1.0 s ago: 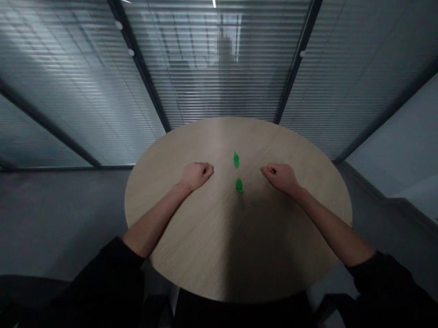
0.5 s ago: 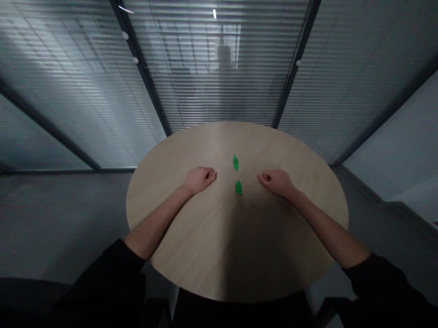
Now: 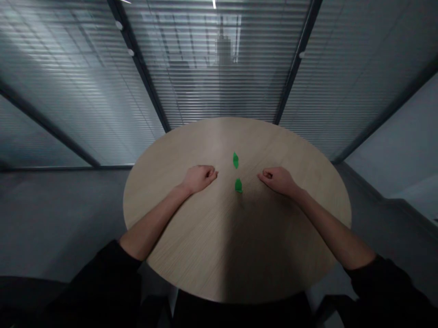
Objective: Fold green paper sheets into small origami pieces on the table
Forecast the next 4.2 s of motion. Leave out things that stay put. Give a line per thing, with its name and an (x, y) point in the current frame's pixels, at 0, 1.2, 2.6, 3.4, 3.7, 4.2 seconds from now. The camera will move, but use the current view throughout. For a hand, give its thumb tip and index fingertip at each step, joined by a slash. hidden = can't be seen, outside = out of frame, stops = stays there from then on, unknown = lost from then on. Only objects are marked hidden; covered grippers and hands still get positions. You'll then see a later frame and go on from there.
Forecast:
small green origami piece: (238, 185) (238, 185) (242, 187) (246, 159) (243, 160) (241, 160)
right hand: (259, 175)/(270, 181) (247, 181)/(245, 180) (245, 186)/(245, 188) (248, 158)/(247, 160) (245, 159)/(244, 161) (244, 161)/(243, 160)

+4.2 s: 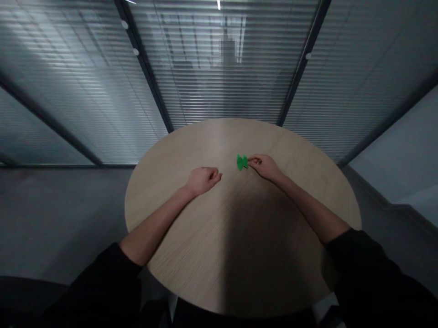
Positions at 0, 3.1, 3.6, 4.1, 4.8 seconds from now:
right hand: (248, 163)/(246, 162) (265, 173)/(263, 175) (265, 173)/(263, 175) (265, 174)/(263, 176) (250, 188)/(251, 188)

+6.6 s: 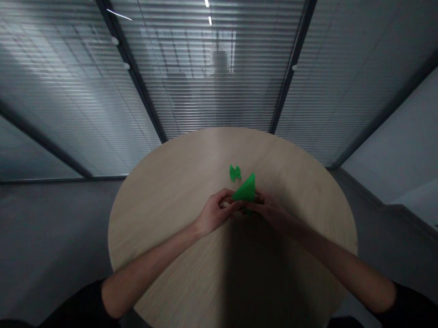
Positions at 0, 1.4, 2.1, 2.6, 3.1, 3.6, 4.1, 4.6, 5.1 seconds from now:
green square paper sheet: (247, 191) (240, 203) (245, 210) (245, 211) stops
right hand: (242, 205)/(239, 195) (243, 202)/(248, 198) (245, 202)/(245, 204) stops

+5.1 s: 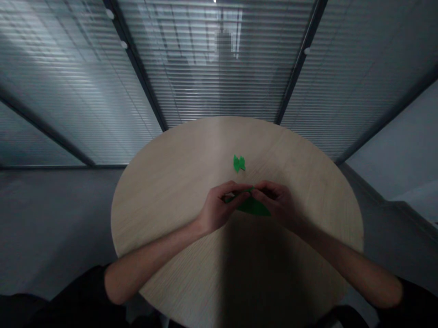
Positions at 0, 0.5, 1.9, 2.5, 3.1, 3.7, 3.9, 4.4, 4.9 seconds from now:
left hand: (247, 195)/(252, 189) (248, 195)/(252, 189) (251, 196)/(252, 192) (244, 195)/(234, 206) (250, 201)/(245, 204) (246, 211)/(239, 214) (248, 207)/(244, 201) (242, 194)/(235, 204) (236, 181)/(234, 193)
right hand: (251, 192)/(251, 196) (251, 192)/(251, 195) (251, 190)/(251, 195) (253, 186)/(255, 193) (245, 194)/(246, 199) (256, 185)/(258, 191) (253, 188)/(254, 193) (254, 185)/(256, 191) (256, 183)/(257, 189)

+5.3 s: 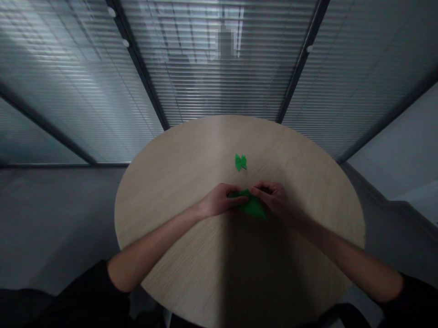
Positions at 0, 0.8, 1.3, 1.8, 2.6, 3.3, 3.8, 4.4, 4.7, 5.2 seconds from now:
green square paper sheet: (251, 203) (244, 205) (246, 206) (244, 205) stops
left hand: (250, 199)/(245, 205) (239, 195)/(235, 189) (243, 214)/(248, 212) (243, 239)/(250, 221) (250, 260)/(260, 236) (250, 249)/(255, 230) (256, 238)/(257, 212) (245, 249)/(251, 227) (243, 260)/(252, 233) (248, 260)/(251, 228)
right hand: (249, 189)/(251, 195) (250, 196)/(254, 202) stops

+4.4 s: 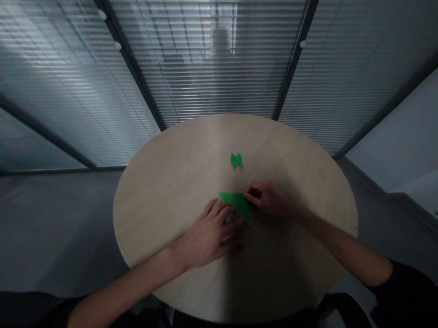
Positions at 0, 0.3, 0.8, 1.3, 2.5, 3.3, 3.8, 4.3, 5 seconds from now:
left hand: (242, 244)/(247, 223) (240, 254)/(248, 228) (244, 254)/(247, 224) (245, 262)/(251, 226) (238, 239)/(229, 207) (239, 247)/(241, 217) (247, 250)/(246, 227) (249, 258)/(252, 226) (247, 244)/(245, 219)

